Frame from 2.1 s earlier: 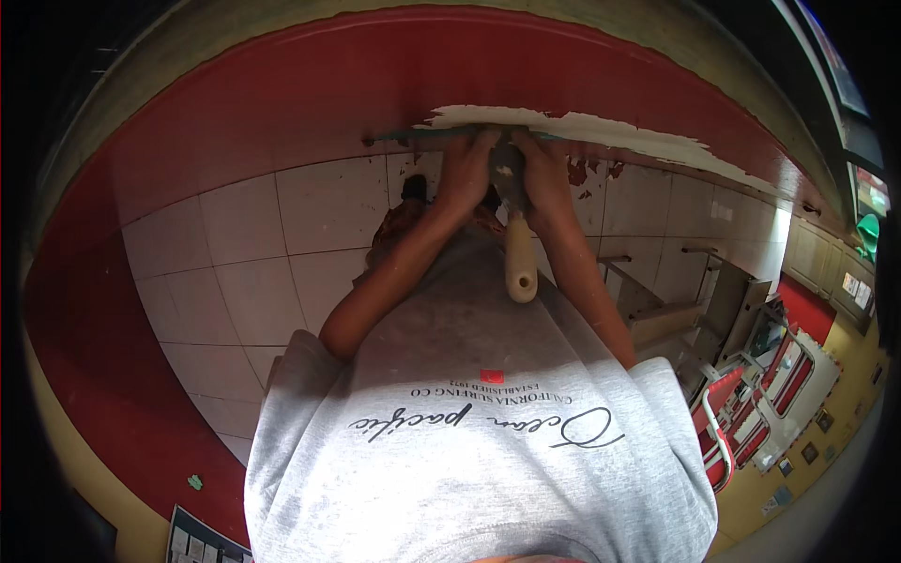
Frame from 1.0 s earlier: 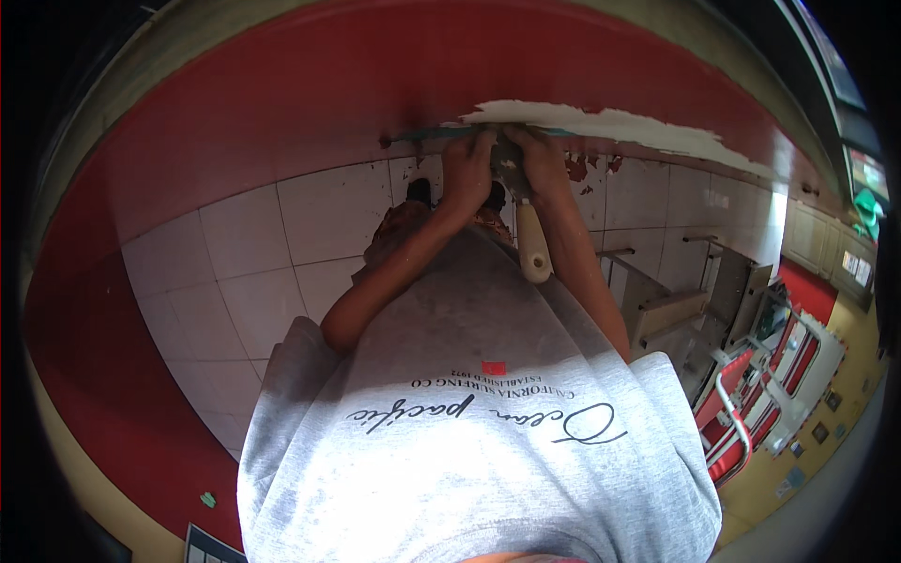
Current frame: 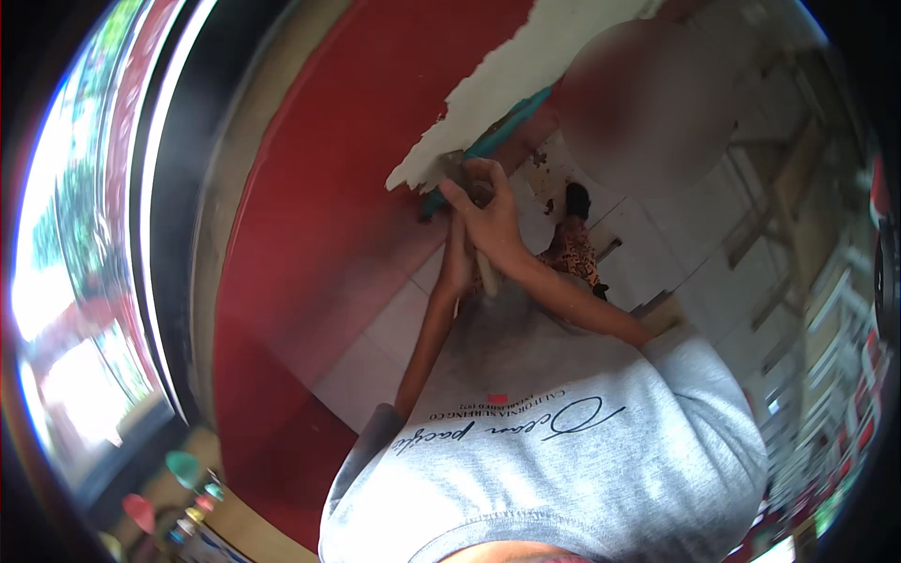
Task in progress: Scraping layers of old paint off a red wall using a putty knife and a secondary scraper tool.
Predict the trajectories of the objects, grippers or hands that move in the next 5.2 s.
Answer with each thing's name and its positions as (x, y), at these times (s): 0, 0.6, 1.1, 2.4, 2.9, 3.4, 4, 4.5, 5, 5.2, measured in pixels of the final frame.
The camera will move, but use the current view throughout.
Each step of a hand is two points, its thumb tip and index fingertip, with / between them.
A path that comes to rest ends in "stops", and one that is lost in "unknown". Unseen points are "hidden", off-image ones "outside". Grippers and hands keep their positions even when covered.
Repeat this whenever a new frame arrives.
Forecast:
putty knife with wooden handle: (477, 211) (458, 179) (475, 151) (514, 158) (510, 163) (504, 150) (529, 143) (517, 142) (527, 138) (523, 148)
left hand: (464, 212)/(474, 197) (426, 278)/(433, 249) (391, 319)/(395, 253) (479, 223)/(483, 139) (479, 261)/(498, 193) (470, 226)/(484, 162) (489, 229)/(508, 162) (487, 223)/(502, 159) (483, 238)/(498, 172) (480, 248)/(500, 186)
right hand: (452, 183)/(472, 163) (451, 191)/(471, 154) (474, 157)/(493, 136) (512, 137)/(508, 123) (510, 142)/(512, 133) (500, 132)/(513, 116) (529, 117)/(542, 106) (536, 110)/(525, 110) (536, 110)/(521, 111) (529, 121)/(514, 122)

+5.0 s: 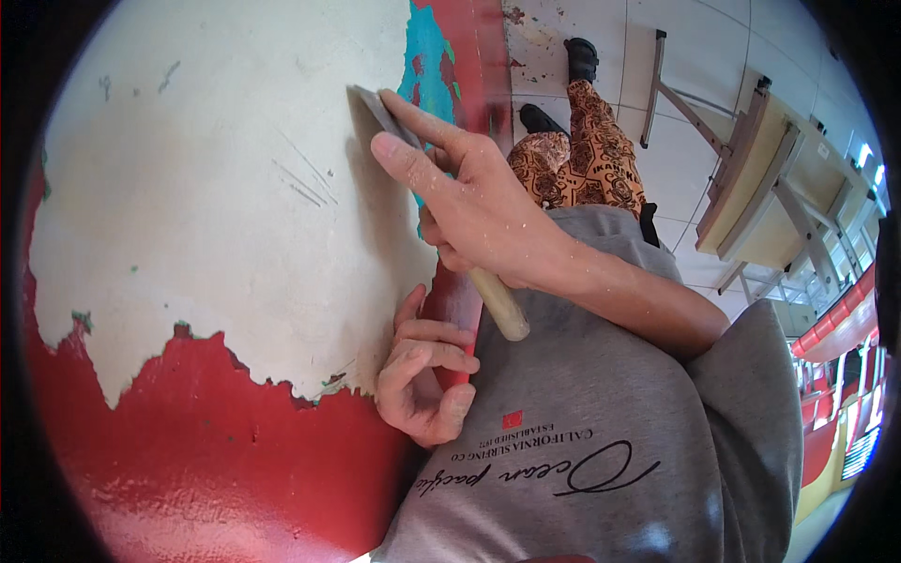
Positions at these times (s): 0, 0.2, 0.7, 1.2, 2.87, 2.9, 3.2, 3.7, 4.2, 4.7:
putty knife with wooden handle: (425, 162) (434, 185) (469, 212) (427, 215) (437, 206) (433, 199) (439, 209) (487, 186) (554, 166) (709, 19)
left hand: (472, 384)/(414, 341) (480, 384)/(433, 344) (496, 365)/(457, 319) (475, 360)/(426, 310) (477, 368)/(439, 318) (478, 368)/(442, 318) (477, 369)/(441, 322) (490, 357)/(456, 312) (475, 321)/(452, 281) (536, 121)/(526, 118)
right hand: (379, 151)/(391, 113) (388, 179)/(399, 139) (416, 138)/(422, 166) (392, 196)/(393, 158) (388, 174)/(396, 144) (388, 171)/(395, 142) (396, 153)/(403, 130) (463, 112)/(444, 174) (616, 84)/(486, 159) unknown

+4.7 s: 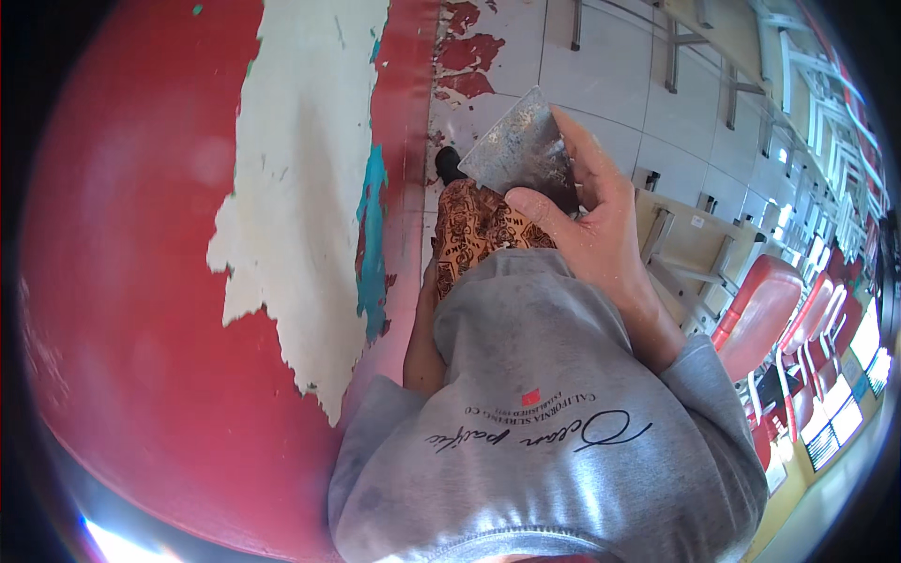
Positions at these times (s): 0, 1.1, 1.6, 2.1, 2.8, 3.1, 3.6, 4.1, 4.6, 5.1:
putty knife with wooden handle: (542, 172) (638, 54) (561, 134) (603, 84) (585, 80) (569, 60) (571, 95) (565, 60) (576, 92) (595, 127)
reddish-brown sandpaper piece: hidden hidden (504, 130) (554, 106) (571, 130) (527, 81) (512, 77) (521, 78) (514, 81) (528, 99)
left hand: (446, 233)/(438, 231) (506, 216)/(501, 218) (497, 160)/(501, 124) (543, 122)/(535, 95) (560, 114)/(560, 106) (497, 85)/(520, 51) (467, 94)/(507, 46) (484, 89)/(511, 48) (493, 83)/(521, 45) (494, 95)/(528, 56)
right hand: (515, 197)/(542, 107) (632, 60)/(616, 27) (570, 160)/(535, 124) (596, 125)/(553, 62) (597, 106)/(535, 56) (564, 91)/(533, 31) (568, 132)/(531, 69) (552, 83)/(522, 33) (576, 126)/(536, 65) (590, 158)/(551, 96)

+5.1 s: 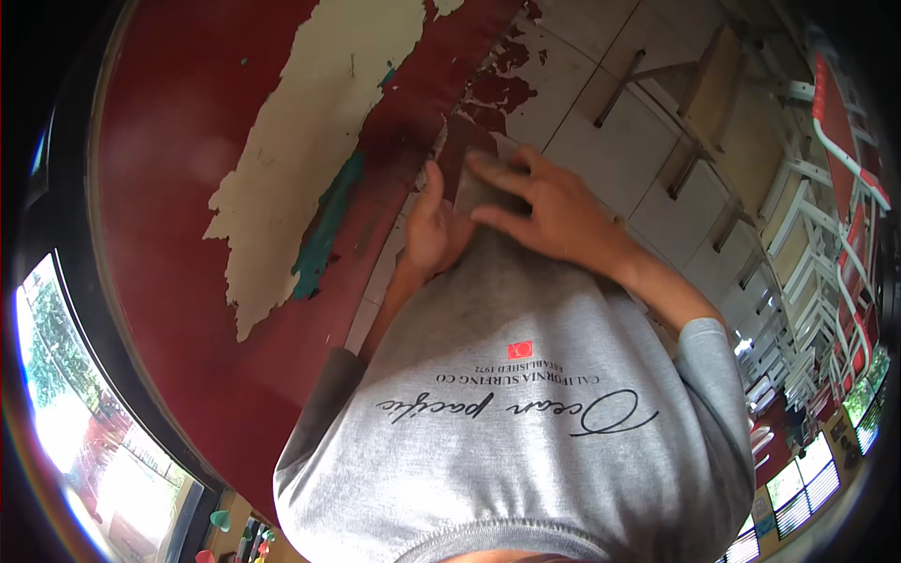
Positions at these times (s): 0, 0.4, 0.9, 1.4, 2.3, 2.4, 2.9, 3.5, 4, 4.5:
putty knife with wooden handle: (500, 194) (501, 180) (497, 201) (504, 172) (508, 149) (495, 174) (514, 154) (498, 181) (518, 151) (500, 191)
reddish-brown sandpaper piece: (456, 158) (453, 153) (451, 163) (459, 180) (460, 166) (443, 163) (464, 166) (450, 159) (464, 162) (455, 150)
left hand: (427, 149)/(477, 123) (435, 155)/(479, 120) (428, 160)/(470, 130) (423, 178)/(470, 142) (413, 169)/(464, 133) (414, 159)/(469, 123) (414, 162)/(473, 124) (411, 160)/(471, 126) (421, 155)/(483, 128) (415, 147)/(475, 116)
right hand: (482, 216)/(476, 160) (486, 203)/(478, 145) (479, 223)/(470, 171) (484, 189)/(481, 141) (486, 164)/(489, 116) (476, 196)/(472, 138) (489, 170)/(486, 115) (483, 210)/(480, 145) (500, 175)/(499, 118) (488, 222)/(478, 157)

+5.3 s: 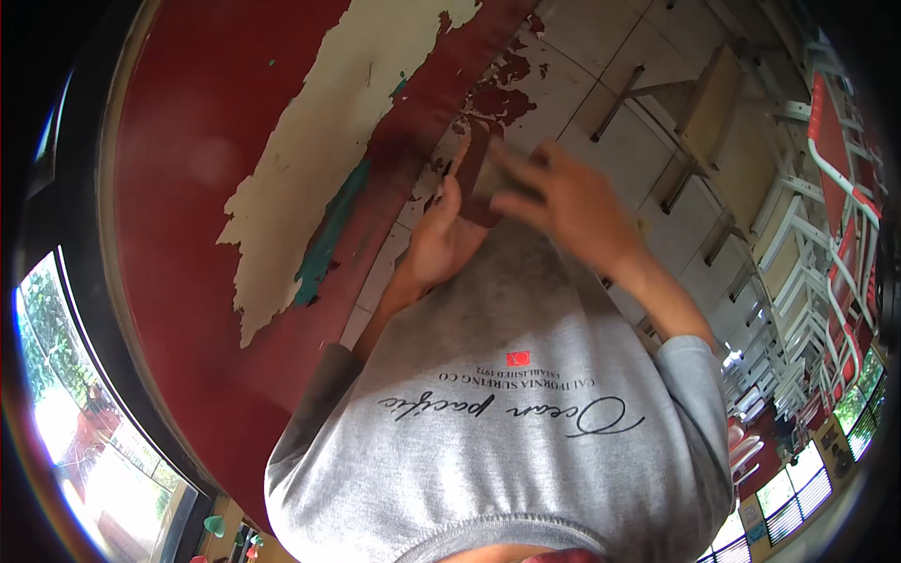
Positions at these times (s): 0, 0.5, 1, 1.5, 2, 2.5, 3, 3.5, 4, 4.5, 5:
putty knife with wooden handle: (518, 180) (509, 162) (494, 195) (512, 155) (490, 194) (517, 153) (612, 139) (660, 234) (581, 187) (549, 215) (569, 162)
reddish-brown sandpaper piece: (473, 172) (466, 161) (458, 158) (466, 162) (454, 153) (476, 165) (489, 158) (483, 158) (519, 159) (508, 170) (513, 175)
left hand: (436, 163)/(490, 135) (435, 155)/(489, 131) (427, 163)/(473, 131) (420, 162)/(476, 133) (419, 147)/(473, 115) (427, 155)/(487, 128) (431, 158)/(490, 119) (396, 160)/(473, 110) (449, 156)/(530, 122) (477, 179)/(549, 143) (465, 173)/(530, 141)
right hand: (505, 205)/(501, 149) (492, 183)/(493, 130) (482, 217)/(480, 154) (493, 171)/(498, 125) (474, 211)/(474, 159) (498, 170)/(501, 119) (628, 100)/(588, 94) (737, 212)/(632, 141) (546, 212)/(571, 135) (519, 245)/(522, 175) (541, 182)/(549, 119)

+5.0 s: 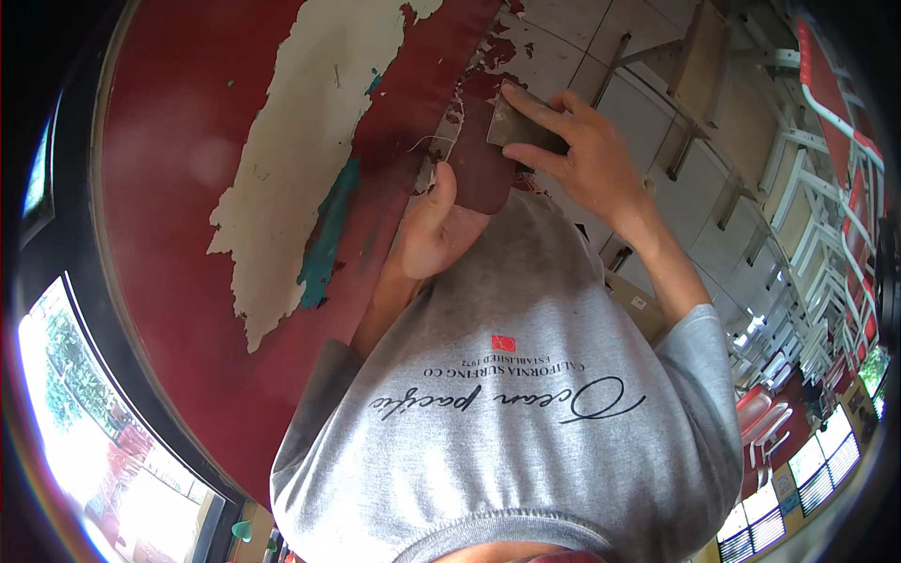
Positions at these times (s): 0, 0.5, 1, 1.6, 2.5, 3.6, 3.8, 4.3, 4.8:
putty knife with wooden handle: (538, 132) (517, 186) (647, 127) (623, 189) (580, 198) (576, 187) (587, 147) (587, 144) (591, 170)
reddish-brown sandpaper piece: (477, 152) (457, 143) (412, 124) (476, 133) (482, 155) (470, 138) (475, 138) (473, 145) hidden
left hand: (423, 156)/(493, 117) (415, 150)/(487, 109) (344, 154)/(399, 96) (372, 180)/(453, 105) (374, 167)/(489, 123) (406, 161)/(494, 112) (409, 151)/(493, 107) (401, 174)/(495, 122) unknown
right hand: (512, 157)/(511, 93) (500, 205)/(487, 128) (729, 101)/(603, 46) (720, 141)/(557, 91) (539, 251)/(514, 156) (540, 214)/(515, 116) (540, 233)/(500, 133) (550, 203)/(517, 100) (551, 244)/(521, 126)

